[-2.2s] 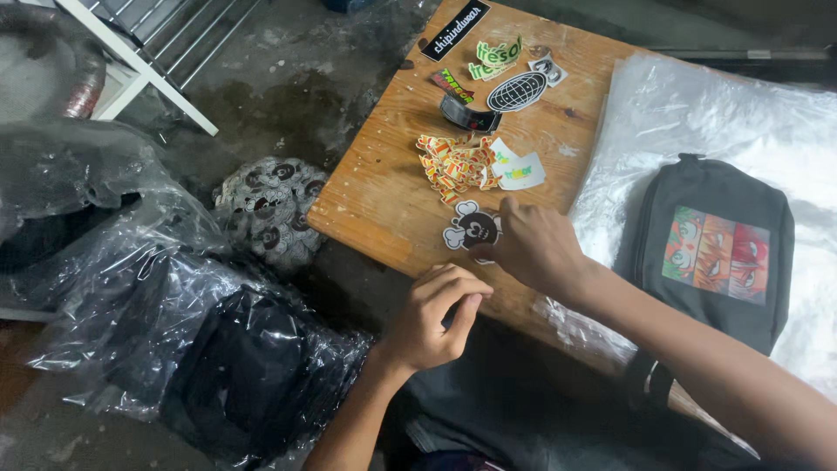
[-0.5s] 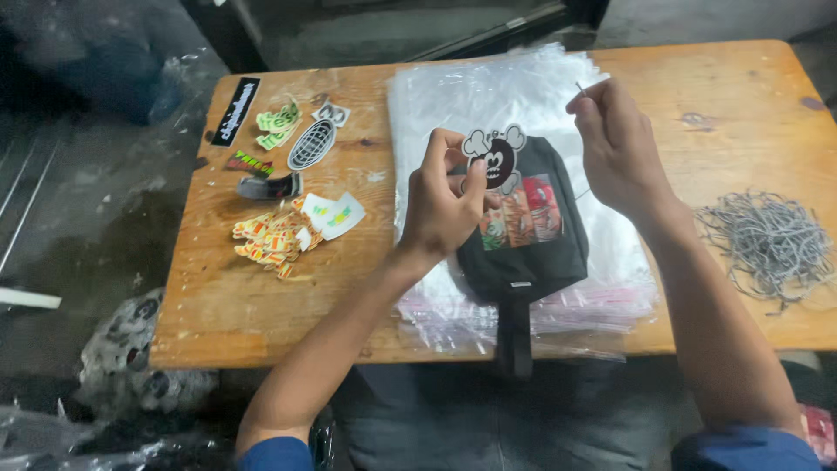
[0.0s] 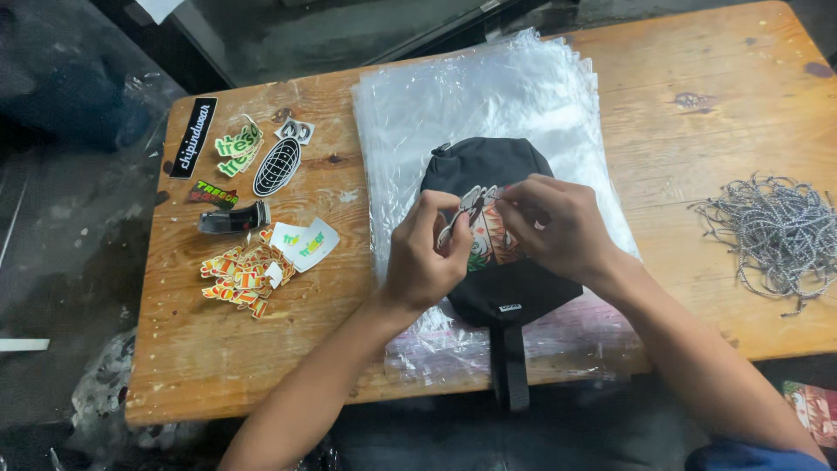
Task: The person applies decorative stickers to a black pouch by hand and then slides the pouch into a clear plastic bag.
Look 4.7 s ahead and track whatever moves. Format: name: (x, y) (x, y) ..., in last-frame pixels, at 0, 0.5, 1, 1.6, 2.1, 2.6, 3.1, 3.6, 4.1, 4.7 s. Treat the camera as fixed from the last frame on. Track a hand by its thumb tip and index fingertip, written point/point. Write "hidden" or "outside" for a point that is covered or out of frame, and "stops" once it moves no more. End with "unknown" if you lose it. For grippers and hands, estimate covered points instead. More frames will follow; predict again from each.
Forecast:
black pouch with anime print: (500, 233) (500, 233) (500, 233) (500, 233) (493, 217) (453, 180) stops
skull and crossbones tag: (471, 212) (474, 222) (489, 241) (519, 214) (513, 208) (492, 184) (487, 185) (482, 185) (480, 188) (481, 212)
gray tag string: (498, 194) (489, 202) (501, 223) (539, 195) (539, 226) hidden hidden hidden hidden (485, 232)
left hand: (463, 215)/(460, 210) (474, 229)/(472, 229) (477, 238)/(480, 238) (480, 306)/(502, 273) (497, 275)/(496, 273) (464, 229)/(468, 234) (475, 242)/(478, 237) (470, 246)/(473, 235) (466, 235)/(471, 236) (471, 224)/(473, 219)
right hand: (500, 203)/(500, 203) (492, 216)/(493, 204) (506, 217)/(497, 226) (544, 195)/(542, 197) (532, 239)/(535, 241) (501, 245)/(501, 237) (501, 241)/(501, 222) (501, 234)/(505, 221) (494, 235)/(505, 221) (501, 224)/(493, 205)

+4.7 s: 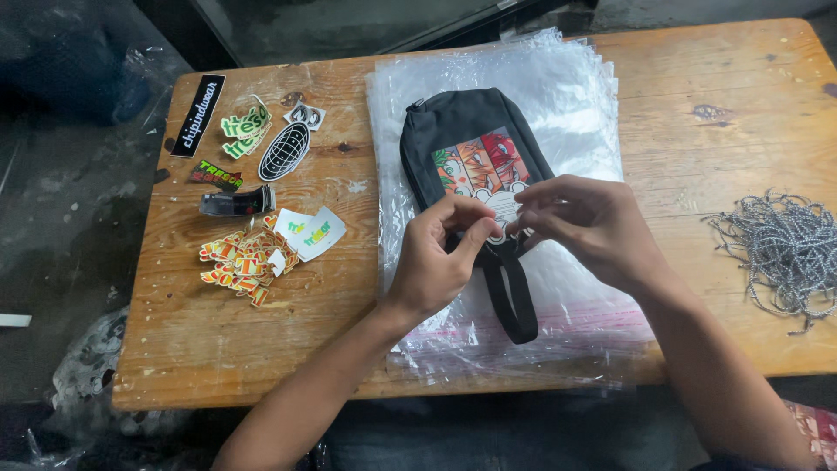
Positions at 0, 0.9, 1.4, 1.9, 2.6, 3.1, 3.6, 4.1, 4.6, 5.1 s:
left hand: (492, 221)/(494, 216) (502, 230)/(492, 217) (503, 242)/(506, 229) (493, 235)/(512, 225) (499, 230)/(513, 226) (502, 233)/(509, 243) (503, 236)/(511, 245) (516, 235)/(519, 233) (503, 234)/(506, 232) (501, 233)/(501, 236)
right hand: (522, 224)/(514, 204) (510, 232)/(501, 221) (515, 247)/(510, 252) (503, 243)/(505, 244) (510, 234)/(505, 233) (509, 244)/(510, 249) (520, 229)/(522, 236) (523, 228)/(513, 237) (516, 224)/(508, 232) (507, 235)/(506, 233)

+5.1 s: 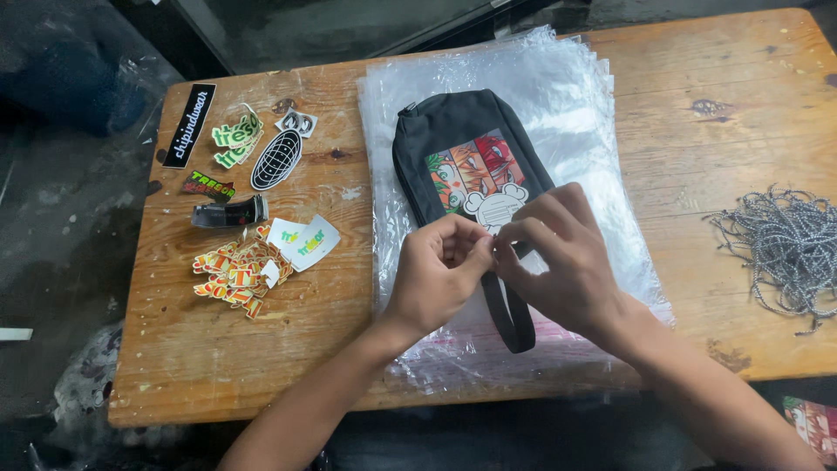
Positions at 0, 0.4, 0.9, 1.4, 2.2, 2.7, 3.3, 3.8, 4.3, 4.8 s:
black pouch with anime print: (473, 174) (473, 174) (473, 174) (473, 174) (473, 174) (466, 186) (471, 185) (534, 207) (623, 319) (667, 346)
skull and crossbones tag: (498, 209) (497, 210) (497, 209) (498, 209) (497, 217) (497, 220) (457, 198) (519, 233) (662, 403) (662, 403)
gray tag string: (493, 239) (493, 239) (493, 238) (495, 240) (485, 249) (460, 278) stops
left hand: (493, 239)/(494, 242) (489, 243)/(490, 244) (485, 239)/(492, 246) (490, 235)/(494, 239) (473, 239)/(475, 237) (435, 216)/(429, 206) (422, 193)/(387, 171) (512, 222)/(488, 230) (479, 333)/(466, 305) (481, 302)/(470, 303)
right hand: (499, 241)/(498, 239) (498, 243)/(497, 249) (503, 235)/(495, 234) (505, 236)/(498, 234) (517, 227)/(512, 203) (523, 241)/(511, 221) (526, 184)/(556, 206) (603, 269)/(602, 256) (695, 396)/(666, 381) (759, 434)/(742, 388)

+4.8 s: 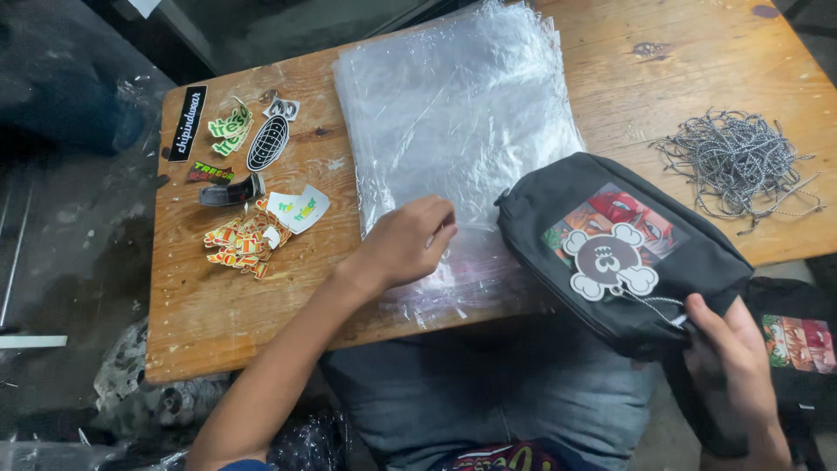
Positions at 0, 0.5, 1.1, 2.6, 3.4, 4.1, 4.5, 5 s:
black pouch with anime print: (620, 251) (596, 275) (511, 149) (487, 128) stops
clear plastic bag: (458, 164) (466, 164) (484, 165) (472, 155) stops
oval globe sticker: (267, 143) (267, 143) (267, 143) (267, 143) (267, 143) (256, 146) (284, 116) (593, 204)
left hand: (453, 230)/(444, 233) (474, 201)/(466, 206) (508, 222)/(507, 220) (435, 283)/(413, 217) (461, 203)/(447, 153) (351, 228)/(358, 217) (370, 218)/(373, 211) (471, 269)/(475, 230)
right hand: (692, 302)/(681, 271) (680, 314)/(657, 275) (545, 197)/(547, 166) (621, 252)/(635, 224) (488, 180)/(483, 126) (272, 146)/(244, 121) (314, 103)/(301, 87) (625, 222)/(629, 209)

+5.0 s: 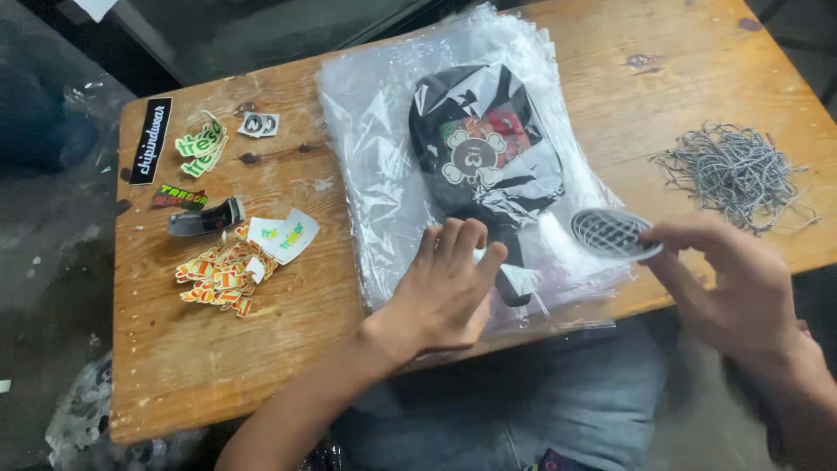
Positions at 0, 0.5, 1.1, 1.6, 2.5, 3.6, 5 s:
black pouch with anime print: (485, 144) (485, 144) (485, 144) (485, 144) (485, 144) (485, 155) outside
clear plastic bag: (464, 170) (479, 173) (474, 173) (475, 181) (475, 180) (457, 140) outside
oval globe sticker: (615, 234) (526, 208) (490, 121) (492, 133) (492, 133) (492, 133) hidden
left hand: (481, 302)/(486, 262) (508, 231)/(514, 227) (483, 250)/(496, 241) (410, 313)/(422, 271) (397, 328)/(426, 293) (385, 212)/(388, 184) outside
right hand: (647, 253)/(651, 238) (532, 258)/(528, 240) (433, 197)/(484, 131) (572, 325)/(585, 274) (625, 279)/(573, 252) (561, 150)/(570, 164) outside/(323, 441)

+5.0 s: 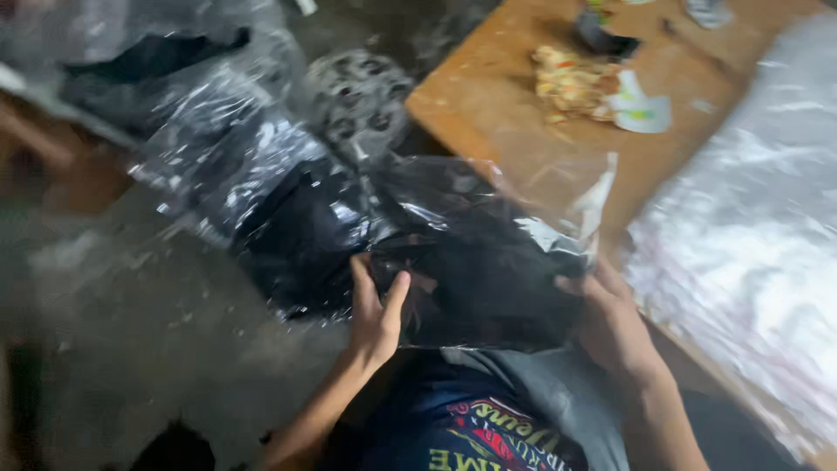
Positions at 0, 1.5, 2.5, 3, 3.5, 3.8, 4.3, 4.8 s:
black pouch with anime print: (477, 275) (221, 161) hidden hidden hidden hidden hidden hidden
clear plastic bag: (487, 249) (221, 150) hidden hidden hidden hidden hidden hidden
left hand: (400, 278)/(382, 259) (222, 183)/(191, 170) (814, 330)/outside unknown
right hand: (548, 277)/(555, 252) (261, 181)/(256, 141) outside outside outside outside outside outside

